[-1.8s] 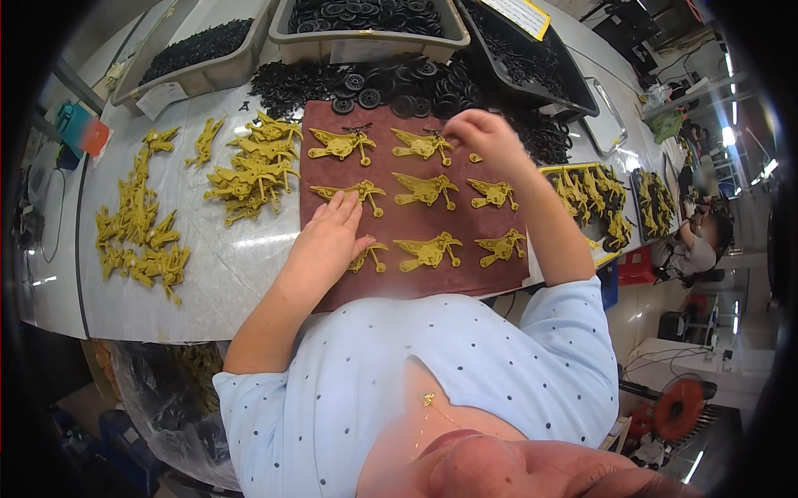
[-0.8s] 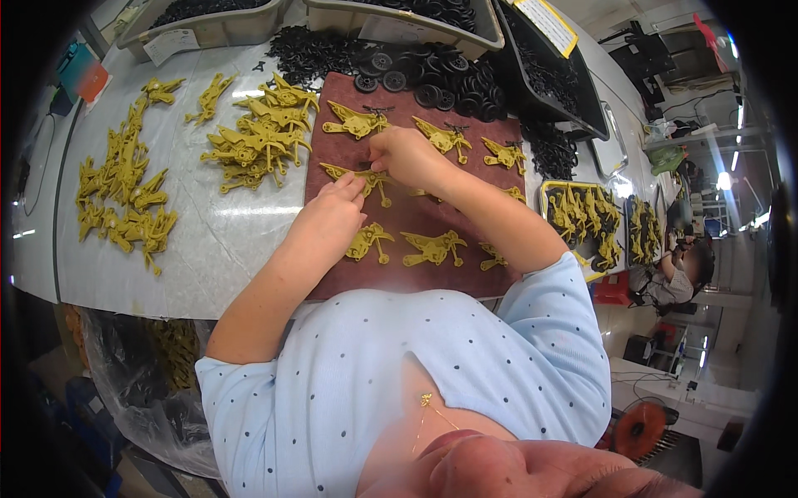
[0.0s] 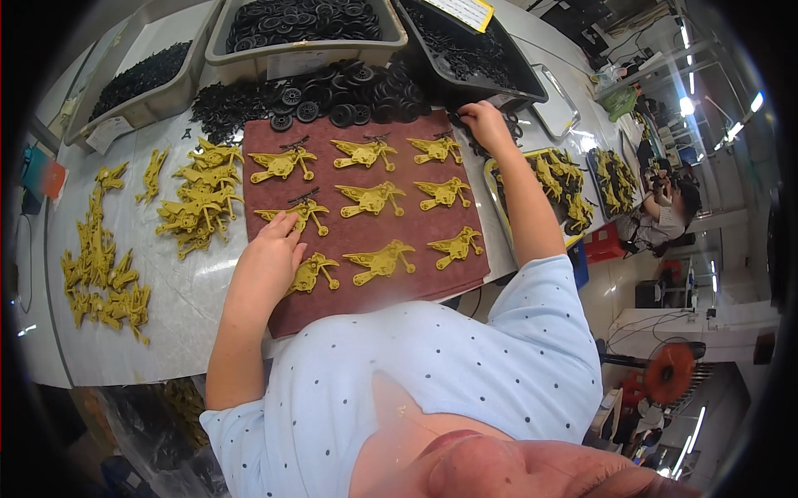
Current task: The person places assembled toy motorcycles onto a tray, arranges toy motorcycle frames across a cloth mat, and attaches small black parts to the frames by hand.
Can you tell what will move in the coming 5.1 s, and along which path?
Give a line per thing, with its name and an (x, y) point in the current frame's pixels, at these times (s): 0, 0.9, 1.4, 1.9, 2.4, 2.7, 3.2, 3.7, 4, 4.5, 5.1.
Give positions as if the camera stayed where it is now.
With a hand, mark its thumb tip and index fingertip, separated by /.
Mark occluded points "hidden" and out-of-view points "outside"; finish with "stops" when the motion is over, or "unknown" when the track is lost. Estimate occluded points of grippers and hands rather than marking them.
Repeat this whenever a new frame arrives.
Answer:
black toy handlebar: (456, 115) (444, 136) (392, 180) (379, 188) (386, 184) stops
black toy handlebar: hidden hidden hidden hidden hidden hidden (468, 158) (455, 179) stops
left hand: (301, 245)/(298, 230) (362, 206)/(372, 192) (380, 246)/(379, 219) (381, 245)/(375, 218) (381, 242)/(377, 217) (382, 241)/(376, 214) (438, 221)/(449, 194) (434, 226)/(443, 199) (438, 226)/(443, 199) (434, 222)/(441, 196) (443, 270)/(458, 250)
right hand: (462, 119)/(460, 111) (449, 131)/(440, 131) (395, 185)/(392, 178) (385, 187)/(386, 180) (444, 142)/(438, 133) (470, 152)/(484, 154) (468, 160)/(467, 158) (452, 176)/(450, 170) (452, 176)/(451, 170) (483, 148)/(479, 143) (472, 155)/(476, 151)

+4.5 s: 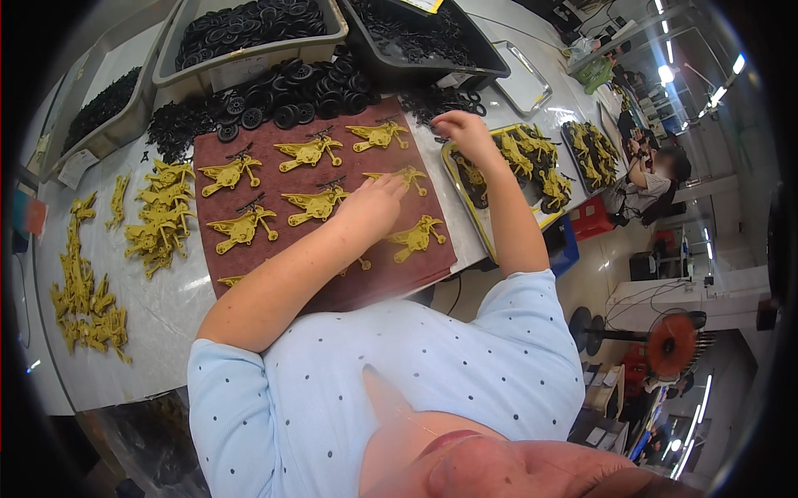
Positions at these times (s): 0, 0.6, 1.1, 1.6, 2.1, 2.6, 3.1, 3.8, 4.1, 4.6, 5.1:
black toy handlebar: hidden hidden (446, 167) (438, 189) (428, 197) (421, 206) (420, 213) (422, 207) stops
black toy handlebar: hidden hidden hidden hidden hidden hidden hidden hidden hidden (351, 214) (334, 228)
left hand: (392, 214)/(398, 186) (405, 264)/(420, 240) (404, 259)/(415, 243) (403, 255)/(413, 242) (407, 258)/(416, 239) (406, 257)/(415, 239) (404, 258)/(414, 240) (406, 260)/(417, 240) (347, 277)/(358, 254) (335, 300)/(338, 265) (335, 296)/(341, 264)
right hand: (439, 130)/(435, 126) (431, 139)/(435, 135) (446, 162)/(436, 156) (440, 199)/(430, 185) (436, 193)/(429, 187) (426, 205)/(423, 202) (417, 210)/(419, 206) (435, 137)/(439, 129) (422, 140)/(432, 131) (366, 203)/(356, 198) (346, 221)/(337, 213)

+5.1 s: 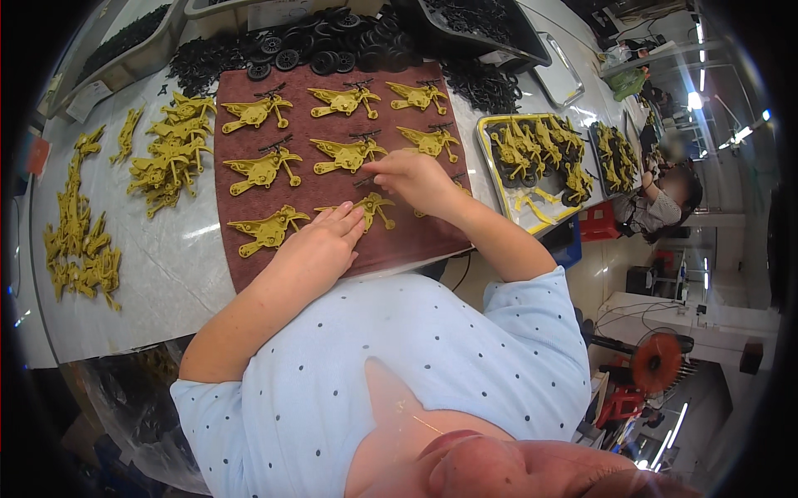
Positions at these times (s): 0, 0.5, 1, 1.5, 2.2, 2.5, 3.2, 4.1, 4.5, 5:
black toy handlebar: (365, 181) (454, 119) (409, 158) (372, 190) (367, 194) (368, 195) (375, 191) stops
black toy handlebar: hidden hidden hidden hidden hidden hidden hidden (319, 176) (306, 194) (292, 214)
left hand: (352, 254)/(363, 221) (352, 239)/(364, 210) (353, 239)/(367, 214) (349, 244)/(361, 220) (353, 250)/(360, 223) (356, 253)/(362, 221) (328, 243)/(336, 217) (267, 255)/(273, 232) (270, 260)/(273, 239) (277, 260)/(278, 237)
right hand: (375, 177)/(366, 168) (450, 120)/(444, 112) (411, 164)/(406, 158) (379, 193)/(382, 186) (374, 194)/(379, 188) (377, 189)/(377, 183) (486, 105)/(491, 102) (318, 187)/(315, 183) (311, 190)/(295, 189) (307, 229)/(285, 227)

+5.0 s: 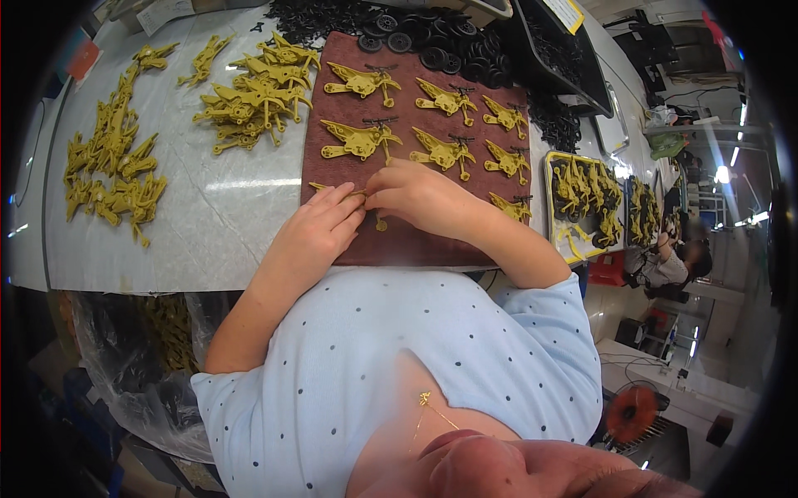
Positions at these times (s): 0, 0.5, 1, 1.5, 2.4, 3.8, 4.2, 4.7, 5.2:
black toy handlebar: (363, 192) (361, 201) (386, 162) (366, 184) stops
black toy wheel: hidden hidden hidden hidden hidden hidden (347, 47) (330, 91) (332, 90)
black toy wheel: hidden hidden hidden hidden hidden (418, 55) (417, 65) (379, 99) (381, 104)
left hand: (349, 234)/(358, 211) (365, 220)/(353, 202) (363, 227)/(360, 205) (352, 233)/(358, 213) (353, 232)/(360, 214) (365, 57)/(359, 33) (342, 64)/(341, 36) (323, 106)/(327, 76) (326, 104)/(332, 75)
right hand: (388, 211)/(369, 203) (380, 207)/(366, 195) (399, 167)/(396, 155) (379, 182)/(378, 176) (382, 187)/(381, 182) (418, 65)/(428, 55) (412, 78)/(421, 62) (393, 115)/(379, 93) (397, 115)/(377, 97)

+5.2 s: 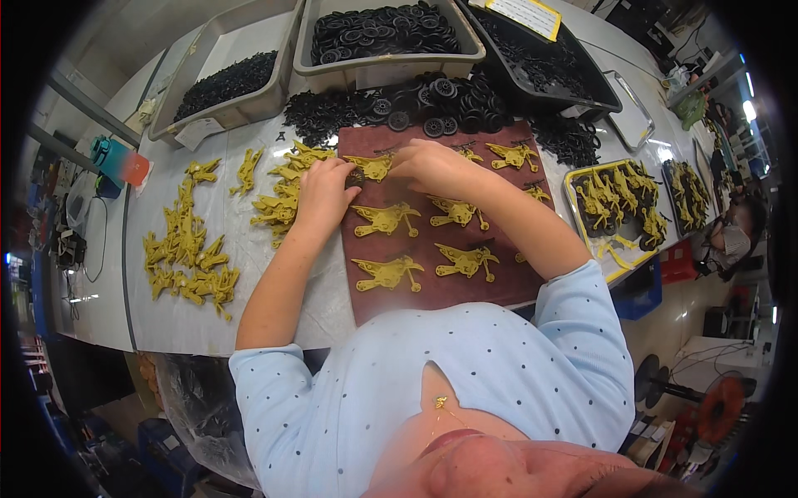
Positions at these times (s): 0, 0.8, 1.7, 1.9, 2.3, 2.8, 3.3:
black toy wheel: (399, 121) (399, 121) (433, 124) (464, 160) (478, 172) (476, 176) hidden
black toy wheel: hidden hidden hidden (391, 114) (424, 166) stops
left hand: (354, 190)/(352, 165) (355, 188)/(350, 165) (364, 96)/(359, 94) (394, 114)/(391, 110) (422, 162)/(422, 153) (423, 185)/(429, 161) (429, 178)/(428, 156)
right hand: (416, 185)/(394, 175) (410, 186)/(395, 175) (439, 123)/(438, 115) (473, 152)/(470, 148) (483, 166)/(482, 164) (482, 171)/(483, 166) unknown

